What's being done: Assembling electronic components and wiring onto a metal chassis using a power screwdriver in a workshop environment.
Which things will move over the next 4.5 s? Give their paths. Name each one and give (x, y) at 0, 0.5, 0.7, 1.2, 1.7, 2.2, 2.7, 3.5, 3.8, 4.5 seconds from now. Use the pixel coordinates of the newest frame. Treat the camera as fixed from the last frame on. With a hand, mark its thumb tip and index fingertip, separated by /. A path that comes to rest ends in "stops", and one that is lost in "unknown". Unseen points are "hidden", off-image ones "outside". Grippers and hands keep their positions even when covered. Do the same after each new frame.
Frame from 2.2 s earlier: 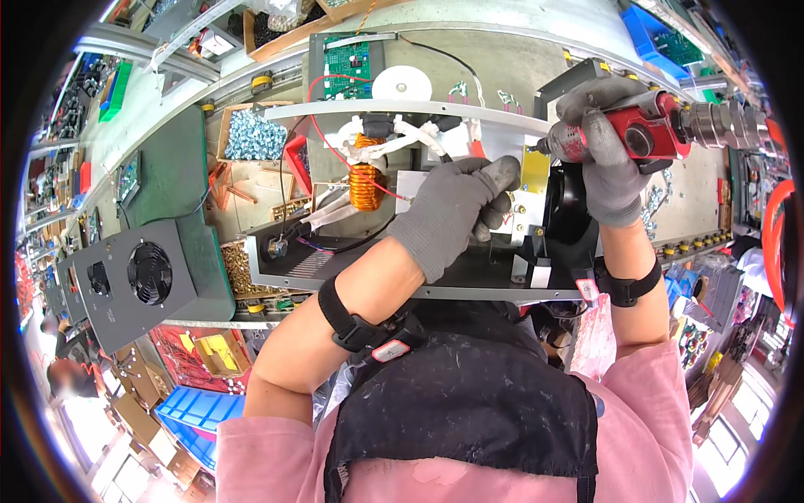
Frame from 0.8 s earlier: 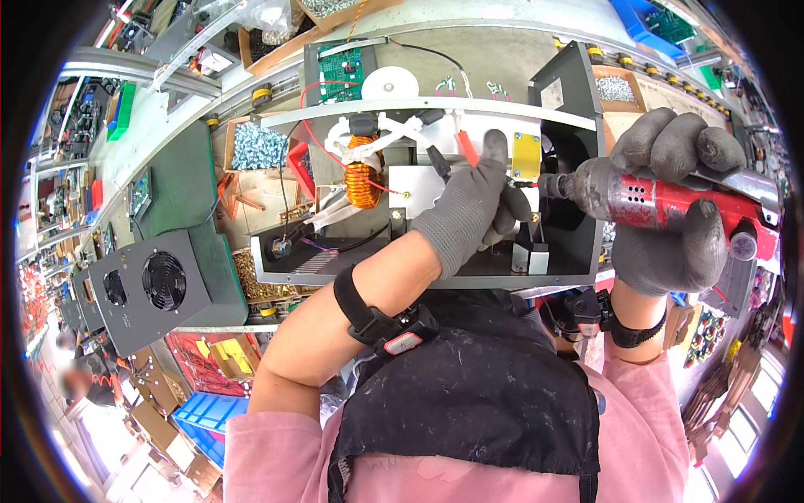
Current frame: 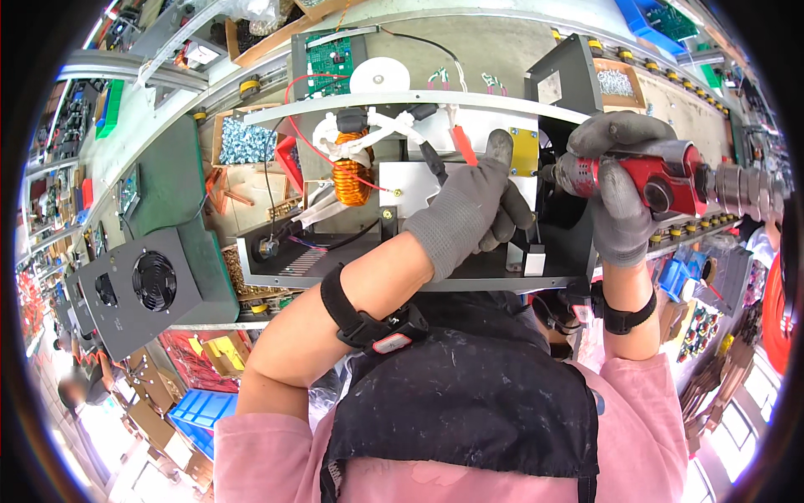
red pneumatic screwdriver: (641, 176) (640, 178) (642, 182) (636, 163) (629, 164) (628, 118) (615, 111) (714, 223) hidden hidden
metal chassis with copper coil and wiring: (421, 201) (421, 201) (421, 201) (421, 201) (421, 201) (421, 201) (421, 201) (436, 192) (459, 206) (454, 181)
left hand: (501, 134)/(516, 223) (508, 137)/(515, 225) (509, 138)/(514, 225) (509, 140)/(515, 227) (513, 145)/(515, 232) (518, 150)/(516, 234) (520, 151)/(517, 232) (507, 177)/(495, 168) (445, 159)/(464, 148) (463, 155)/(474, 149)
right hand: (597, 164)/(624, 127) (600, 162)/(610, 138) (604, 165)/(615, 137) (608, 155)/(615, 103) (618, 174)/(620, 103) (647, 116)/(642, 65) (628, 113)/(620, 69) (732, 221)/(741, 181) (635, 262)/(648, 255) (633, 277)/(660, 271)

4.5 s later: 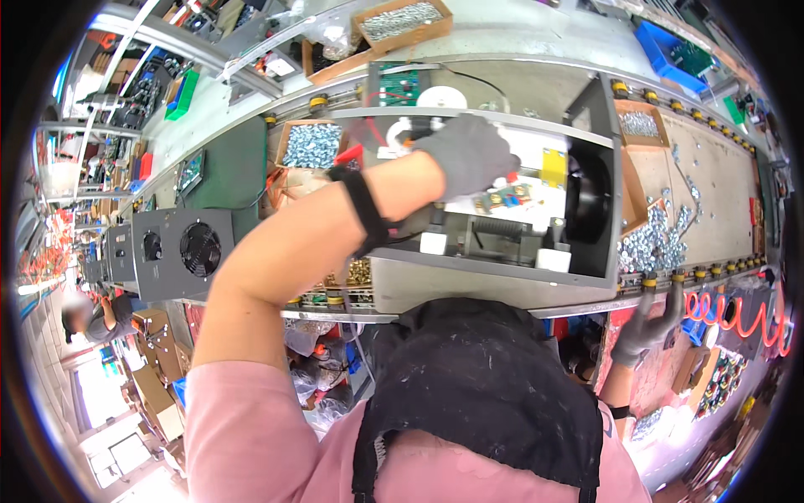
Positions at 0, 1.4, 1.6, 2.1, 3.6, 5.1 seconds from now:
metal chassis with copper coil and wiring: (484, 195) hidden hidden (753, 216) stops
metal chassis with fan and bare heatsink: (186, 251) (186, 251) (188, 253) (213, 236) (449, 239) (442, 248)
dark green conveyor pallet: (232, 182) (232, 182) (234, 195) (250, 187) (463, 159) (472, 157)
gray conveyor pallet: (502, 101) hidden hidden (736, 221) stops
left hand: (490, 168)/(501, 166) (285, 229)/(270, 231) (270, 264)/(258, 270) (294, 255)/(282, 267) (532, 333)/(537, 317) (361, 252)/(337, 223)
right hand: (646, 295)/(671, 286) (593, 320)/(600, 303) (591, 356)/(600, 341) (653, 392)/(657, 391) (697, 427)/(699, 411) (445, 271)/(440, 256)

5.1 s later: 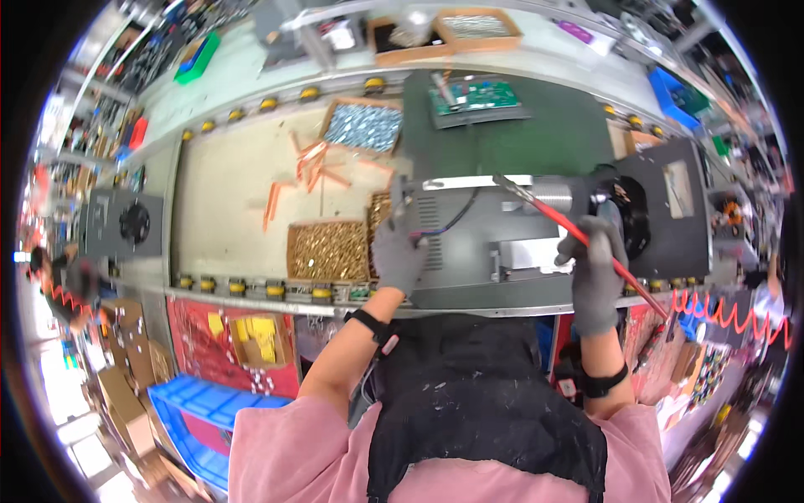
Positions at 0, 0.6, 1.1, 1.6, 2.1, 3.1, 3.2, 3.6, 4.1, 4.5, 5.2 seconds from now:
long red-handled brush: (580, 239) (493, 261) (674, 352) (732, 381) (726, 329) hidden hidden hidden hidden hidden hidden
bent copper busbar: hidden hidden hidden hidden hidden hidden hidden hidden (309, 154) (306, 155) (422, 224)
left hand: (423, 241)/(400, 206) (431, 239)/(409, 205) (421, 237)/(396, 210) (383, 246)/(361, 224) (409, 309)/(385, 292) (345, 236)/(339, 232) (346, 240)/(340, 238) (352, 216)/(346, 218) (313, 168)/(311, 167) (313, 173)/(308, 171) (412, 203)/(416, 210)
right hand: (598, 236)/(582, 226) (486, 249)/(478, 235) (677, 368)/(677, 350) (722, 380)/(732, 373) (722, 328)/(725, 324) (635, 255)/(637, 250) (638, 260)/(640, 257) (657, 284)/(660, 281) (630, 335)/(634, 328) (515, 288)/(516, 275) (433, 217)/(434, 204)

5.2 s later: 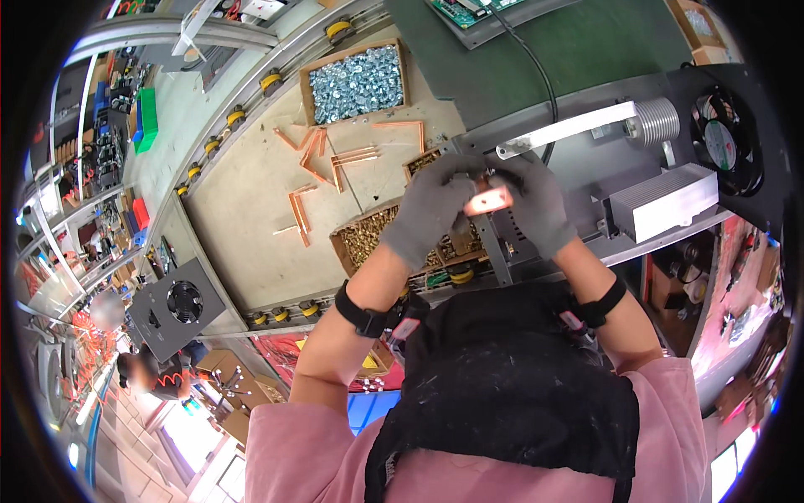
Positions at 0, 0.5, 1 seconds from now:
bent copper busbar: (487, 201) (484, 133) (483, 124)
left hand: (465, 183)/(475, 188) (473, 145)/(472, 150) (478, 139)/(476, 146)
right hand: (498, 182)/(493, 163) (486, 156)/(484, 158) (493, 150)/(490, 163)

